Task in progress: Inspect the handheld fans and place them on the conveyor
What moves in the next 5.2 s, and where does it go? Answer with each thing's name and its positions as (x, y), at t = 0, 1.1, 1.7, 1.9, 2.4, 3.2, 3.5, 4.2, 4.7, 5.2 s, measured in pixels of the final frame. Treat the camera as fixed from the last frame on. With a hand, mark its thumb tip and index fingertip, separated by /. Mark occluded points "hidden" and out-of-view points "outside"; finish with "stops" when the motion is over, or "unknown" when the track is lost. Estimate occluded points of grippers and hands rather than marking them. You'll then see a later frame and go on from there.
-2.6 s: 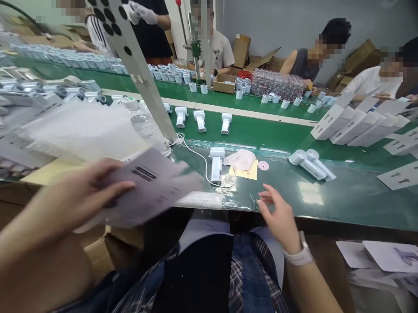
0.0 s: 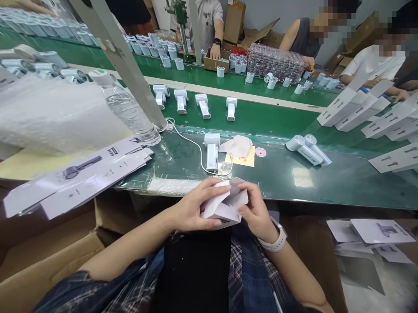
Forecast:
white printed product box: (223, 205) (218, 216) (218, 215) (217, 215) (245, 197) hidden hidden hidden hidden hidden
light blue handheld fan: (203, 105) (203, 105) (203, 105) (203, 105) (203, 105) (203, 105) (203, 105) (203, 105) (203, 105) (196, 110)
light blue handheld fan: (231, 108) (231, 108) (231, 108) (231, 108) (231, 108) (231, 108) (231, 108) (231, 108) (234, 100) (187, 87)
left hand: (220, 225)/(231, 192) (218, 238)/(229, 188) (216, 237)/(229, 193) (210, 235)/(226, 188) (229, 211)/(239, 170) (228, 142)/(217, 139) (227, 146)/(217, 140) (222, 150)/(221, 139) (218, 144)/(226, 136) (206, 115)/(213, 116)
right hand: (238, 202)/(235, 187) (216, 214)/(224, 204) (215, 212)/(224, 204) (221, 210)/(223, 201) (246, 216)/(252, 188) (395, 278)/(392, 298) (390, 265)/(372, 269) unknown

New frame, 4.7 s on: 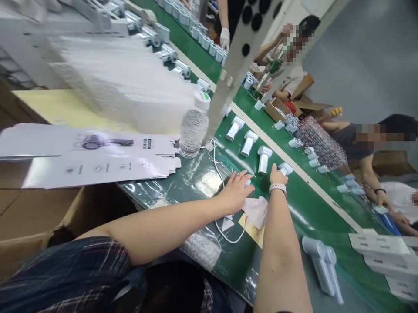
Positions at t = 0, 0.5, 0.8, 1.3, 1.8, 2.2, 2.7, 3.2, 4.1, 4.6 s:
light blue handheld fan: (264, 159) (253, 170) (246, 181) (242, 179) (248, 186) (238, 179) (246, 190) (248, 196) (258, 191) (265, 197)
light blue handheld fan: (284, 171) (271, 167) (265, 185) (263, 183) (270, 188) (260, 185) (271, 193) (275, 197) (299, 222) (297, 219)
white charging cable: (219, 228) (219, 228) (218, 227) (210, 232) (215, 230) (220, 226) (219, 230) (218, 231) (230, 228) (230, 228)
left hand: (241, 194)/(252, 190) (259, 180)/(257, 173) (244, 171)/(253, 185) (235, 164)/(248, 181) (242, 185)/(247, 193) (229, 162)/(240, 185) (238, 187)/(245, 197) (240, 193)/(248, 199) (261, 204)/(258, 190) (265, 217)/(260, 201)
right hand: (267, 167)/(270, 169) (249, 187)/(256, 180) (252, 216)/(250, 215) (233, 222)/(230, 218) (246, 218)/(235, 227) (245, 218)/(237, 227) (251, 217)/(241, 231) (249, 215)/(240, 227) (272, 225)/(269, 213) (272, 224)/(269, 213)

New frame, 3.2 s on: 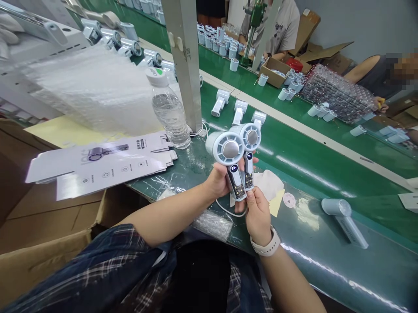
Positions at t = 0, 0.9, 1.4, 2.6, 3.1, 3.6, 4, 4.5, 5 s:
light blue handheld fan: (232, 164) (250, 160) (255, 163) (251, 167) (249, 167) (249, 171) stops
light blue handheld fan: (250, 155) (294, 178) (289, 176) (280, 177) (279, 178) (277, 178) (274, 180) stops
white charging cable: (222, 207) (228, 160) stops
left hand: (216, 162)/(241, 170) (254, 172)/(255, 160) (260, 184)/(257, 171) (260, 176)/(252, 172) (257, 177)/(250, 169) unknown
right hand: (249, 187)/(244, 201) (273, 192)/(271, 181) (273, 190)/(271, 181) (272, 185)/(267, 181) (269, 184)/(266, 180) (267, 186)/(262, 177) (262, 191)/(262, 171) (260, 192)/(259, 166) (261, 191)/(258, 169)

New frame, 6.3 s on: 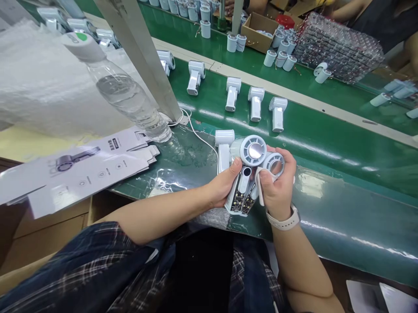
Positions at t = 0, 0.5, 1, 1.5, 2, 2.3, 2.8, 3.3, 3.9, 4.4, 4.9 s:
light blue handheld fan: (245, 171) (241, 167) (236, 159) (242, 155) (240, 158) (240, 158) (244, 155) (239, 159) (241, 168) (246, 181) (227, 113)
light blue handheld fan: (266, 177) (262, 178) (258, 153) (267, 163) (275, 161) (269, 166) (275, 162) (269, 163) (277, 173) (289, 209) (410, 188)
pale pink wiping cloth: (261, 187) (272, 190) (255, 183) (268, 191) (260, 167) hidden hidden hidden (266, 187) (294, 183) (286, 181)
left hand: (237, 156)/(256, 175) (231, 146)/(247, 175) (224, 146)/(243, 163) (239, 150)/(252, 146) (246, 167)/(249, 153) (240, 158)/(242, 146) (248, 161)/(248, 141) (250, 165)/(249, 151) (252, 167)/(250, 145) (249, 210)/(245, 175) (236, 111)/(218, 88)
right hand: (261, 168)/(274, 149) (266, 174)/(276, 145) (256, 170)/(254, 153) (264, 175)/(264, 164) (280, 159)/(264, 158) (278, 158)/(258, 166) (290, 160)/(282, 151) (278, 159)/(272, 150) (264, 178)/(276, 158) (298, 231)/(304, 202) outside

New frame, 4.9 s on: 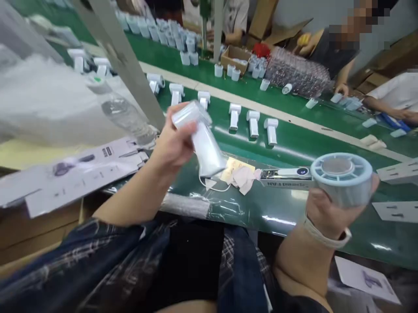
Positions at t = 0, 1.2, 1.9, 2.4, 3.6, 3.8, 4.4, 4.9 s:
light blue handheld fan: (199, 135) (333, 192) stops
light blue handheld fan: (323, 178) (349, 200) (349, 200) (349, 200) hidden hidden hidden hidden
light blue handheld fan: (253, 123) (253, 123) (205, 149) (198, 146) (193, 148) (193, 149) (187, 148) (189, 155)
light blue handheld fan: (271, 130) (270, 137) (217, 141) (206, 141) (203, 145) stops
white charging cable: (202, 182) (202, 182) (202, 182) (195, 189) (193, 193) (193, 195) (194, 198) (196, 199)
left hand: (194, 137)/(187, 123) (226, 162)/(229, 160) (207, 142)/(222, 151) (195, 136)/(214, 148) (186, 138)/(211, 152) (187, 141)/(212, 152) (180, 138)/(208, 156) (182, 152)/(213, 164)
right hand: (325, 198)/(329, 176) (273, 143)/(277, 141) (217, 178)/(224, 159) (230, 176)/(229, 176) (225, 182)/(230, 184) (215, 186)/(215, 188) (212, 184)/(210, 193) (222, 179)/(220, 193)

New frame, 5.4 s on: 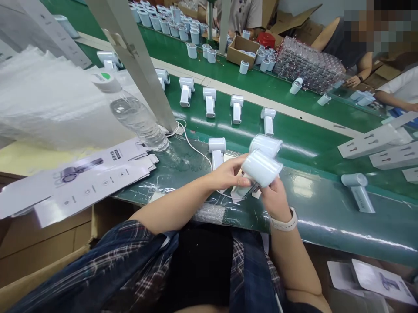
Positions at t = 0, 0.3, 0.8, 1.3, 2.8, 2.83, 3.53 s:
light blue handheld fan: (259, 170) (246, 154) (252, 162) (248, 161) (250, 159) (250, 159) (247, 155)
light blue handheld fan: (265, 150) (286, 172) (277, 173) (276, 176) (320, 194) (318, 191) (305, 186)
left hand: (252, 184)/(256, 172) (250, 161)/(248, 158) (255, 183)/(253, 167) (254, 179)/(252, 163) (256, 178)/(251, 160) (256, 178)/(250, 160) (250, 173)/(248, 155)
right hand: (258, 178)/(256, 165) (272, 181)/(277, 171) (265, 182)/(267, 175) (264, 186)/(267, 178) (283, 196)/(297, 187) (284, 196)/(295, 188) (289, 190)/(292, 184)

